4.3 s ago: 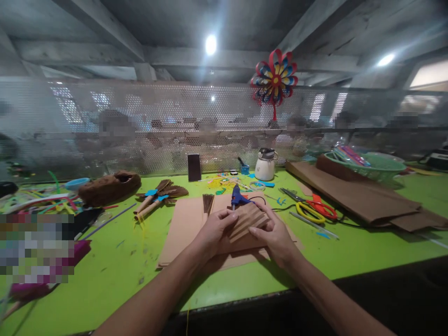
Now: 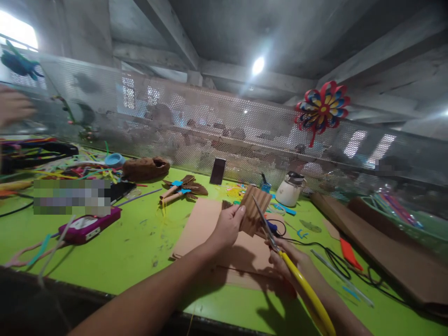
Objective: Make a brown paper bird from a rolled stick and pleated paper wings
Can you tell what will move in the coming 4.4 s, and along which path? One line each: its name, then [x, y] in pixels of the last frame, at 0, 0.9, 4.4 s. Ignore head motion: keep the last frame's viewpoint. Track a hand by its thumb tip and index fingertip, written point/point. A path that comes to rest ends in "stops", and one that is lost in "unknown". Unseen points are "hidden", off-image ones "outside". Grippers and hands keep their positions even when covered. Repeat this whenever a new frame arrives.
pleated brown paper piece: [254, 210] [254, 212] [263, 230]
scissors with yellow and red handles: [281, 255] [284, 259] [296, 257]
left hand: [249, 207]/[252, 217] [250, 207]/[255, 214] [265, 223]/[269, 232]
right hand: [268, 251]/[265, 245] [272, 252]/[267, 250] [287, 241]/[282, 254]

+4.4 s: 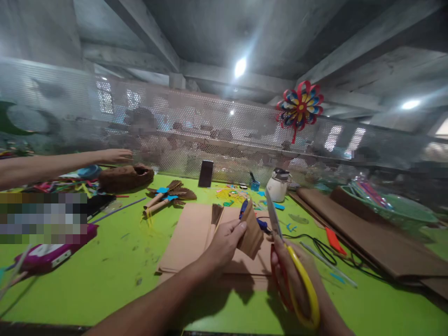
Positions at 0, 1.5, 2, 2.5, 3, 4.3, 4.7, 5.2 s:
pleated brown paper piece: [251, 231] [254, 260] [256, 244] [252, 244] [254, 248] [253, 245] [255, 247] [256, 241]
scissors with yellow and red handles: [284, 254] [323, 242] stops
left hand: [252, 223]/[257, 232] [262, 250]/[257, 262] [256, 238]/[262, 234] [256, 234]/[259, 229] [255, 234]/[258, 229] [252, 233]/[255, 232] [254, 237]/[254, 242] [250, 234]/[250, 241]
right hand: [274, 239]/[271, 252] [259, 242]/[262, 247] [265, 232]/[269, 240] [263, 239]/[256, 231] [266, 237]/[261, 231] [264, 237]/[258, 231] [263, 238]/[262, 243] [266, 227]/[261, 228]

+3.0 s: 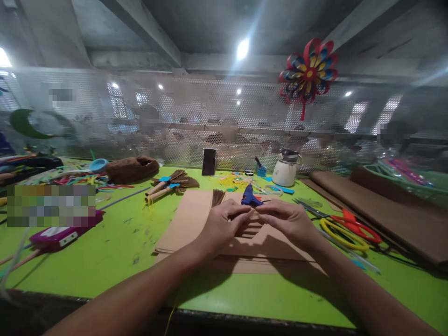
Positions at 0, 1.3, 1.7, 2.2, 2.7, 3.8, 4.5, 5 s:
pleated brown paper piece: [249, 229] [248, 226] [251, 228] [253, 222] [252, 223] [252, 223] [252, 223] [251, 217]
left hand: [250, 214]/[254, 210] [248, 214]/[252, 213] [249, 218]/[251, 223] [245, 215]/[246, 223] [246, 220]/[252, 218] [247, 221]/[257, 214] [249, 223]/[252, 224] [252, 223]/[256, 221]
right hand: [262, 217]/[257, 212] [260, 217]/[254, 211] [259, 219]/[259, 224] [263, 207]/[258, 209] [256, 223]/[252, 227] [254, 218]/[248, 226] [254, 218]/[248, 230] [255, 218]/[247, 225]

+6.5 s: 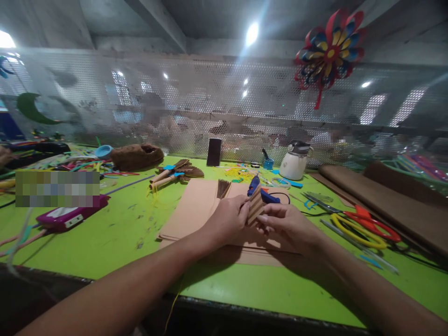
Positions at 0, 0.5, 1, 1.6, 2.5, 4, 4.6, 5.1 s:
pleated brown paper piece: [255, 205] [256, 204] [257, 207] [259, 206] [255, 207] [264, 204] stops
left hand: [250, 205]/[253, 213] [251, 204]/[254, 209] [253, 208]/[261, 205] [260, 214]/[269, 207] [248, 209]/[256, 198] [261, 218]/[271, 205] [263, 219]/[278, 209] [263, 220]/[273, 225]

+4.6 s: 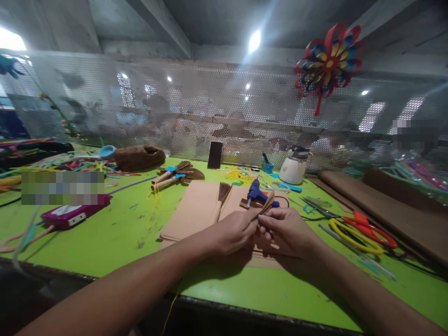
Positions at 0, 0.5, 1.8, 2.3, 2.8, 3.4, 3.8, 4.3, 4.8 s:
pleated brown paper piece: [265, 206] [264, 208] [267, 208] [270, 208] [271, 196] [273, 197] [272, 203] [259, 222] [257, 217]
left hand: [263, 222]/[277, 212] [262, 222]/[272, 227] [264, 219]/[264, 233] [264, 218]/[262, 235] [262, 211]/[265, 228] [268, 215]/[268, 231] [262, 217]/[261, 233] [261, 223]/[260, 241] [261, 218]/[258, 237]
right hand: [258, 218]/[261, 227] [258, 217]/[265, 224] [264, 211]/[264, 213] [279, 196]/[281, 202] [271, 200]/[266, 211] [264, 208]/[267, 222] [261, 216]/[257, 219] [260, 227]/[258, 238] [260, 223]/[254, 222]

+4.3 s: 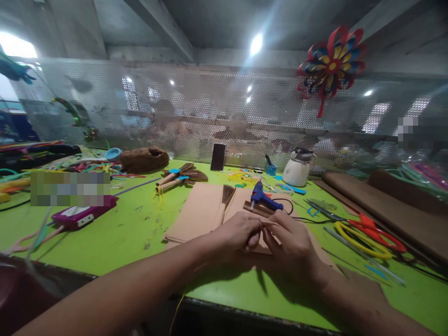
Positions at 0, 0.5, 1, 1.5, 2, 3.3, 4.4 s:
pleated brown paper piece: [265, 224] [262, 219] [270, 203] [266, 205] [275, 196] [259, 186] [255, 184]
rolled paper stick with pleated tail: [221, 211] [221, 211] [221, 211] [217, 224] [234, 192] [241, 199] [242, 198]
left hand: [266, 225]/[266, 243] [266, 221]/[264, 239] [216, 193]/[211, 199] [221, 214]/[214, 222] [245, 199]/[240, 208] [246, 206]/[250, 214] [251, 206]/[252, 218]
right hand: [266, 229]/[264, 240] [265, 225]/[260, 225] [266, 218]/[267, 224] [261, 222]/[268, 232] [266, 211]/[266, 217] [249, 201]/[249, 205] [245, 207]/[242, 208]

